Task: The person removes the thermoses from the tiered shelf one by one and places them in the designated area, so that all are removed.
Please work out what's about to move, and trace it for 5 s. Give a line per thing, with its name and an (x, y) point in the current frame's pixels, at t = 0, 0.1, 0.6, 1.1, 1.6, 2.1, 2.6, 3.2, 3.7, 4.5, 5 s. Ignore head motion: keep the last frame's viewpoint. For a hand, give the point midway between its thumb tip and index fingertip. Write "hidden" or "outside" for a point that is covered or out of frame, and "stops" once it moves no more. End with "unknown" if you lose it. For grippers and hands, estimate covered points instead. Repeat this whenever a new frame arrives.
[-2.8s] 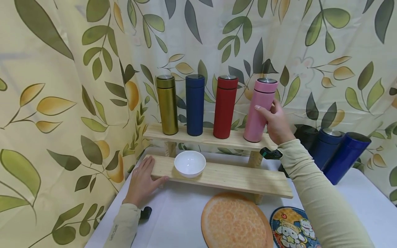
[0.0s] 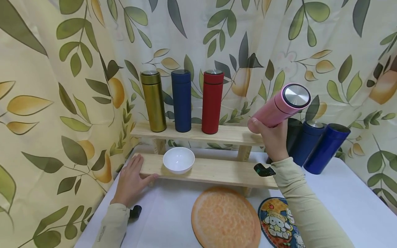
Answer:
pink thermos: (278, 110) (283, 109) (305, 110) (313, 120) (307, 135) (300, 146) (293, 153) stops
right hand: (266, 114) (269, 113) (292, 115) (305, 122) (302, 136) (296, 147) (290, 156) (287, 159) stops

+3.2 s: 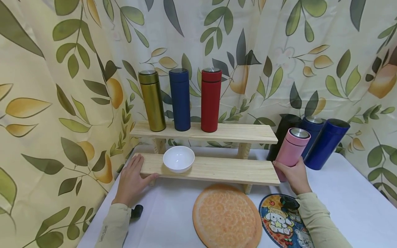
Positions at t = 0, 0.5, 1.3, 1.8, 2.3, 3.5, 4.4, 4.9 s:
right hand: (286, 155) (287, 155) (287, 157) (287, 158) (286, 158) (318, 141) (282, 121) (251, 114)

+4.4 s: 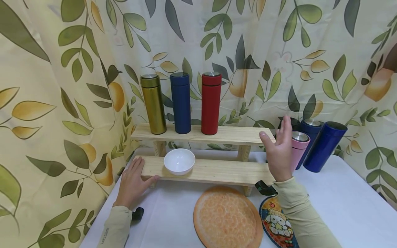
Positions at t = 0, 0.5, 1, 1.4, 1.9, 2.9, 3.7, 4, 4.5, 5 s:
red thermos: (210, 104) (210, 104) (210, 104) (210, 104) (211, 104) (214, 105) (224, 104) (235, 99) (263, 90) (302, 85)
right hand: (281, 124) (251, 117) (232, 108) (222, 107) (213, 113) (216, 115) (223, 114) (232, 110) (256, 104) (288, 99)

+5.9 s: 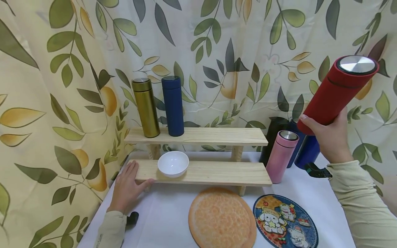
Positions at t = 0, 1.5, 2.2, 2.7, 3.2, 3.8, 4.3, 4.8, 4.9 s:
red thermos: (333, 96) (309, 150) (303, 154) (302, 153) (302, 154) (296, 151) stops
right hand: (320, 106) (306, 154) (302, 159) (302, 158) (303, 165) (308, 157) (330, 118) (276, 99) (261, 101)

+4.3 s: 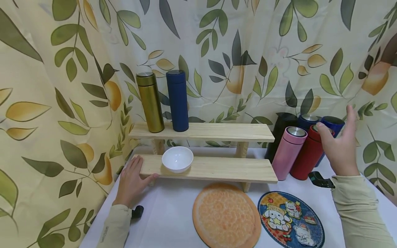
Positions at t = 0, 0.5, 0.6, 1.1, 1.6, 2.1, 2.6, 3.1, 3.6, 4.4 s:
matte navy blue thermos: (178, 101) (178, 101) (178, 101) (178, 101) (178, 101) (178, 101) (179, 101) (180, 102) (180, 102) (212, 88)
right hand: (341, 114) (284, 95) (269, 97) (218, 102) (198, 101) (185, 101) (184, 106) (184, 112) (186, 111) (214, 99)

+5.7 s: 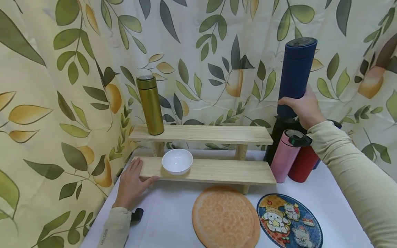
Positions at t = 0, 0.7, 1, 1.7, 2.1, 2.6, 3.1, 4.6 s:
matte navy blue thermos: (295, 79) (338, 83) (351, 92) (367, 110) (358, 124) (351, 142) (340, 154) (333, 156)
right hand: (292, 88) (329, 93) (341, 100) (352, 117) (350, 129) (343, 145) (337, 159) (330, 176)

